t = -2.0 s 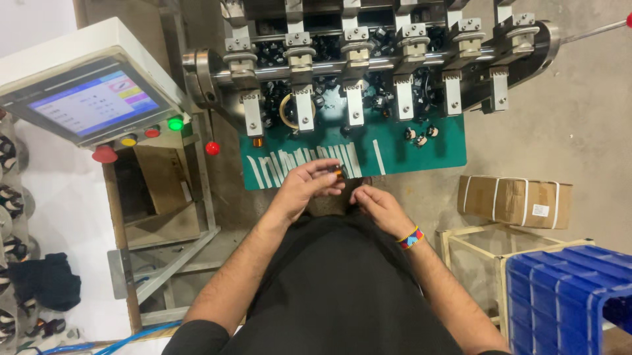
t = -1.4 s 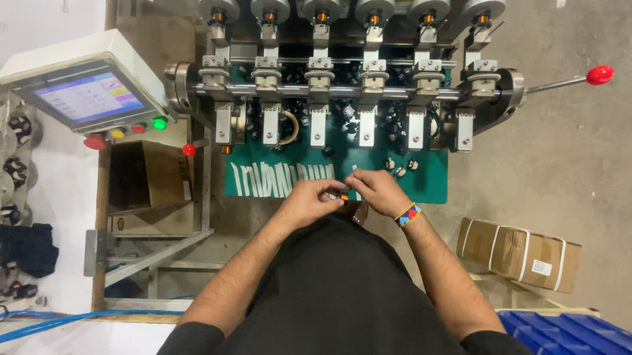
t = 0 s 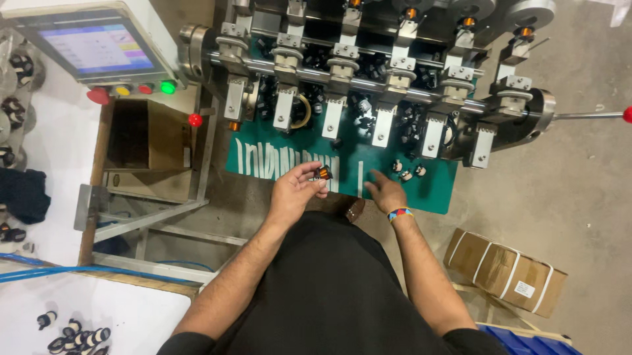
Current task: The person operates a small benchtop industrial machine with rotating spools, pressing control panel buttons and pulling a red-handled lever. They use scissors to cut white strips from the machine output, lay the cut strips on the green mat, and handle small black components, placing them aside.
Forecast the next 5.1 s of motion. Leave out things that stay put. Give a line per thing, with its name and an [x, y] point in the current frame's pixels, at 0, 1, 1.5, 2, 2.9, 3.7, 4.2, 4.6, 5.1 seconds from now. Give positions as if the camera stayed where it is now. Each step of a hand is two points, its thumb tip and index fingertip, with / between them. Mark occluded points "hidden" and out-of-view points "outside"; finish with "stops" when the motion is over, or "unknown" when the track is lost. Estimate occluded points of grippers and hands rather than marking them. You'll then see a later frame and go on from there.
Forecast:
copper-wound black bobbin: [323, 174] [289, 187] [314, 182] [356, 169] [329, 195] [309, 194] [345, 202] [386, 166] [386, 166]
white tape strip: [360, 178] [357, 168] [359, 175] [363, 185] [320, 192] [301, 191] hidden hidden hidden
left hand: [321, 182]/[320, 163] [286, 194]/[288, 179] [313, 189]/[312, 174] [355, 184]/[361, 155] [314, 190]/[329, 190] [302, 205]/[317, 175] [342, 194]/[343, 202] [326, 190]/[322, 182] [340, 197]/[334, 187]
right hand: [361, 182]/[366, 168] [360, 164]/[367, 156] [350, 178]/[351, 177] [362, 172]/[364, 163] [337, 193]/[337, 188] [318, 191]/[320, 189] [349, 211]/[350, 195] [380, 190]/[379, 184] [521, 44]/[519, 43]

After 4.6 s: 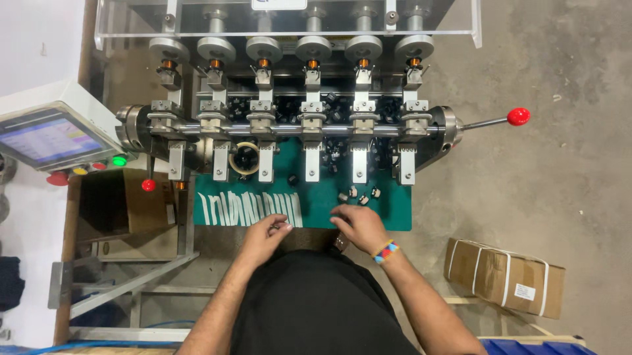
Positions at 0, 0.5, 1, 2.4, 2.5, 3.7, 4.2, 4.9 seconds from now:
copper-wound black bobbin: [181, 185] [181, 185] [181, 185] [181, 185] [181, 185] [234, 207] [286, 210] [260, 230]
left hand: [288, 228]/[285, 220] [302, 233]/[296, 223] [305, 231]/[299, 220] [185, 155]/[178, 151] [173, 166]/[173, 163] [237, 215]/[243, 199] [283, 218]/[289, 202] [261, 238]/[257, 223]
right hand: [334, 220]/[333, 214] [427, 70]/[427, 69] [429, 75]/[432, 77] [417, 88]/[418, 91] [384, 126]/[386, 126] [258, 225]/[253, 241] [276, 236]/[279, 237] [294, 197]/[295, 195]

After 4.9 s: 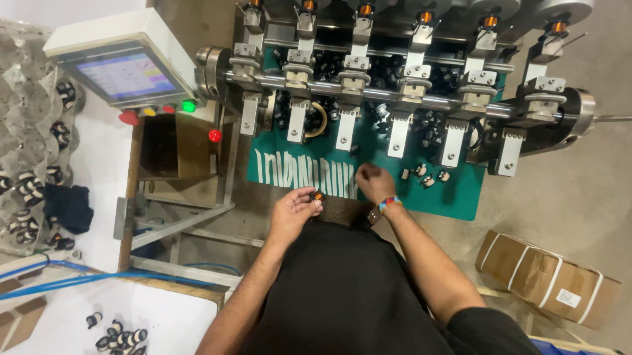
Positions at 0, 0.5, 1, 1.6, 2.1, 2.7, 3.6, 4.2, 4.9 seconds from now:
copper-wound black bobbin: [317, 196] [350, 189] [331, 174] [313, 171] [322, 179] [379, 204] [441, 183] stops
white tape strip: [355, 183] [348, 215] [340, 194] [327, 182] [324, 178] hidden hidden hidden hidden
left hand: [316, 203]/[313, 187] [345, 201]/[357, 181] [335, 186]/[342, 168] [315, 170]/[326, 160] [301, 177]/[318, 173] [372, 216]/[394, 183] [401, 148]/[408, 130] [404, 141]/[404, 135] [350, 182]/[357, 194]
right hand: [354, 166]/[356, 164] [356, 192]/[361, 180] [350, 215]/[346, 214] [341, 190]/[343, 186] [342, 171]/[343, 165] [390, 204]/[391, 202] [429, 196]/[440, 189] [406, 212]/[410, 207] [354, 194]/[357, 178]

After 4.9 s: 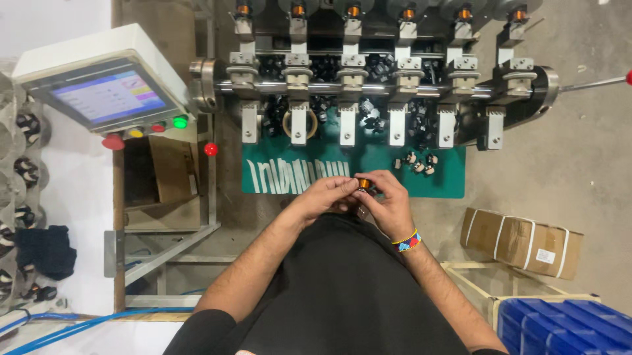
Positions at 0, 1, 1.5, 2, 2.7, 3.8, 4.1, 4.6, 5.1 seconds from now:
copper-wound black bobbin: [363, 183] [342, 160] [360, 165] [347, 165] [346, 177] [357, 172] [345, 172] [341, 186] [344, 163]
left hand: [351, 180]/[358, 191] [340, 170]/[341, 155] [361, 178]/[356, 155] [338, 171]/[343, 157] [331, 175]/[347, 172] [349, 175]/[356, 165] [336, 174]/[347, 166] [330, 186]/[340, 173] [338, 168]/[340, 157]
right hand: [358, 191]/[359, 175] [350, 192]/[355, 181] [384, 181]/[382, 179] [361, 204]/[362, 201] [350, 187]/[352, 166] [377, 186]/[378, 172] [371, 186]/[372, 183] [373, 174]/[371, 175] [351, 210]/[353, 208]

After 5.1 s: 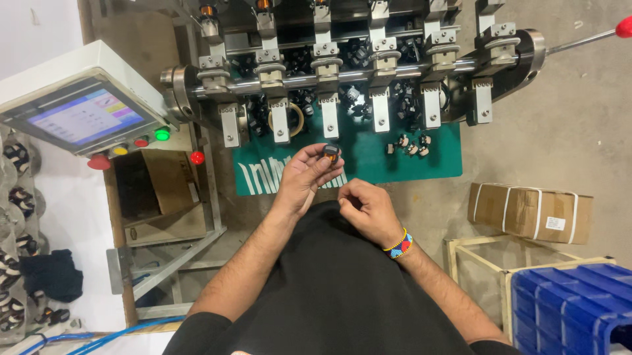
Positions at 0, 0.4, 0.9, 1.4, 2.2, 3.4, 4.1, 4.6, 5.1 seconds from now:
copper-wound black bobbin: [331, 154] [333, 158] [315, 167] [293, 182] [298, 191] [301, 186] [358, 183] [390, 186] [405, 173]
white tape strip: [344, 176] [344, 176] [344, 176] [335, 170] [288, 207] [286, 183] [367, 182] hidden hidden
left hand: [325, 160]/[327, 149] [327, 161]/[329, 153] [315, 173]/[310, 162] [298, 190]/[282, 171] [299, 199]/[300, 183] [299, 195]/[299, 175] [361, 196]/[363, 161] [379, 175]/[380, 180] [359, 149]/[334, 128]
right hand: [343, 201]/[345, 199] [343, 205]/[345, 201] [331, 193]/[329, 191] [334, 155]/[336, 149] [308, 192]/[315, 171] [306, 198]/[306, 177] [366, 178]/[370, 175] [403, 191]/[396, 172] [405, 175]/[411, 166]

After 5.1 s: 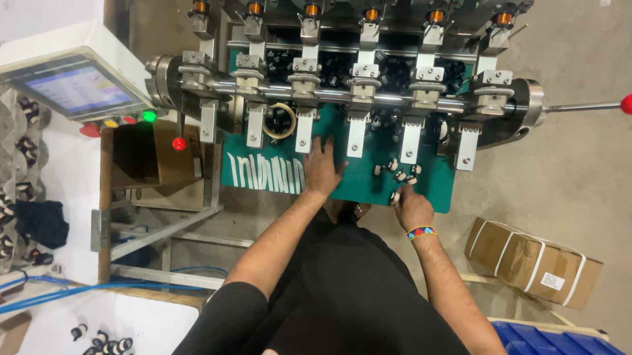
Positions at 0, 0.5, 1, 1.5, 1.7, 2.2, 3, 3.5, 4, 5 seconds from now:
handful of empty black bobbins: hidden hidden hidden [331, 191] [332, 198] [347, 197] [375, 193] [338, 200] [332, 199] [303, 186]
empty black bobbin: hidden hidden hidden [361, 177] [357, 185] [436, 191] [458, 176] stops
empty black bobbin: hidden hidden hidden hidden hidden hidden [394, 188] [405, 168] [413, 169] [413, 169]
left hand: [351, 163]/[330, 137] [379, 130]/[374, 109] [351, 129]/[356, 129] [343, 173]/[351, 182] [348, 181]/[350, 197] [369, 146]/[361, 130] [387, 202]/[392, 188] [343, 184]/[344, 179] [341, 176]/[348, 188] [311, 188]/[303, 175]
right hand: [394, 199]/[402, 190] [382, 255]/[384, 254] [371, 236]/[373, 233] [354, 187]/[364, 176] [345, 197]/[361, 179] [422, 196]/[422, 191] [395, 194]/[385, 188] [403, 171]/[399, 169] [382, 186]/[381, 177] [367, 165]/[368, 164]

